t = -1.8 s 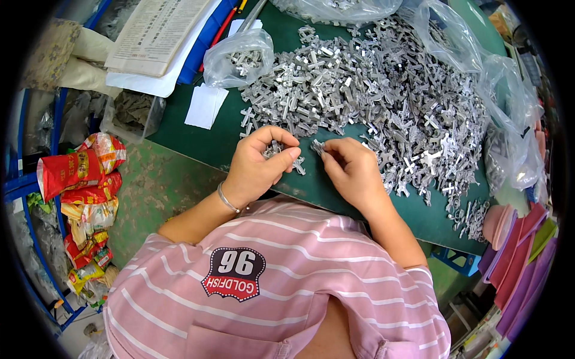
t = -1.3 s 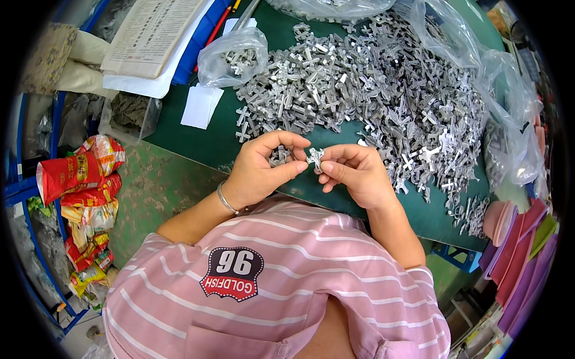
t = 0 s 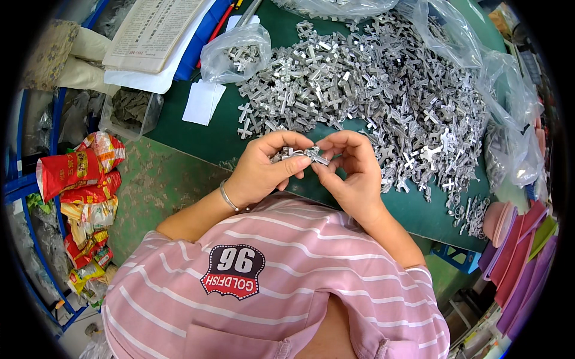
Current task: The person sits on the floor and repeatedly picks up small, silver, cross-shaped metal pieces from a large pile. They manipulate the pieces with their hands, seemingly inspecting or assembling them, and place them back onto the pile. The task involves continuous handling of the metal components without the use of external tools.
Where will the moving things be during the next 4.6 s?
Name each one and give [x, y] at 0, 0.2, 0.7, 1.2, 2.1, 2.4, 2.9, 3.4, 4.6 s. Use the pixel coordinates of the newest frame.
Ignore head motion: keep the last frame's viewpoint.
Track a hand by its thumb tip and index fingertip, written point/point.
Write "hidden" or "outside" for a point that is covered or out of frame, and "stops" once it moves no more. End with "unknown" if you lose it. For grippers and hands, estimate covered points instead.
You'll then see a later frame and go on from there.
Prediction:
handful of silver metal crosses: [283, 155] [282, 154] [267, 166] [270, 165] [292, 164] [287, 160] [287, 158] [288, 161] [287, 167]
silver metal cross: [315, 156] [316, 154] [279, 157] hidden hidden hidden hidden hidden hidden
silver metal cross: hidden hidden hidden hidden [316, 141] [328, 145] [326, 152] [328, 155] [315, 153]
left hand: [306, 159]/[307, 148] [302, 161]/[304, 150] [273, 144]/[282, 141] [284, 146]/[282, 145] [304, 148]/[309, 150] [300, 148]/[305, 150] [308, 159]/[310, 157] [308, 159]/[310, 157] [300, 149]/[305, 151]
right hand: [318, 164]/[327, 143] [322, 162]/[327, 147] [319, 143]/[315, 133] [320, 141]/[319, 131] [324, 156]/[328, 145] [331, 154]/[338, 143] [338, 162]/[350, 138] [345, 149]/[348, 137] [323, 162]/[329, 150]

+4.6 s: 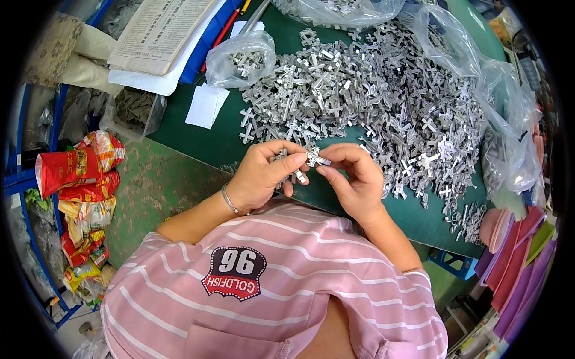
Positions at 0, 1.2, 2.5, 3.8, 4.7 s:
handful of silver metal crosses: [287, 172] [296, 181] [376, 144] hidden hidden
silver metal cross: hidden hidden hidden [338, 133] [330, 160]
left hand: [301, 155]/[306, 157] [306, 158]/[312, 161] [375, 152]/[386, 150] [304, 155]/[306, 148] [314, 155]/[319, 154]
right hand: [322, 168]/[329, 156] [339, 163]/[335, 155] [381, 128]/[366, 116] [343, 138]/[344, 131] [346, 151]/[338, 150]

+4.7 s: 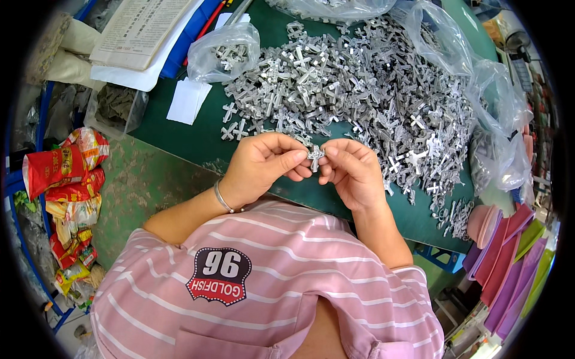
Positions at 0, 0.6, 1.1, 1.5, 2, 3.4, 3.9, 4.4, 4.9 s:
silver metal cross: hidden hidden hidden hidden hidden [303, 147] [305, 158] [246, 167] hidden
small bunch of silver crosses: hidden hidden hidden hidden [278, 171] [256, 161] [274, 166] [244, 168] [261, 159]
left hand: [299, 152]/[304, 150] [280, 140]/[285, 147] [291, 150]/[298, 154] [292, 155]/[301, 158] [288, 150]/[299, 153] [266, 138]/[268, 141] [290, 159]/[293, 157] [254, 144]/[258, 144] [282, 160]/[283, 148]
right hand: [332, 147]/[324, 147] [313, 148]/[313, 141] [322, 158]/[323, 154] [322, 159]/[329, 151] [332, 141]/[333, 132] [307, 154]/[307, 144] [325, 149]/[307, 153] [297, 155]/[296, 141] [300, 163]/[303, 157]

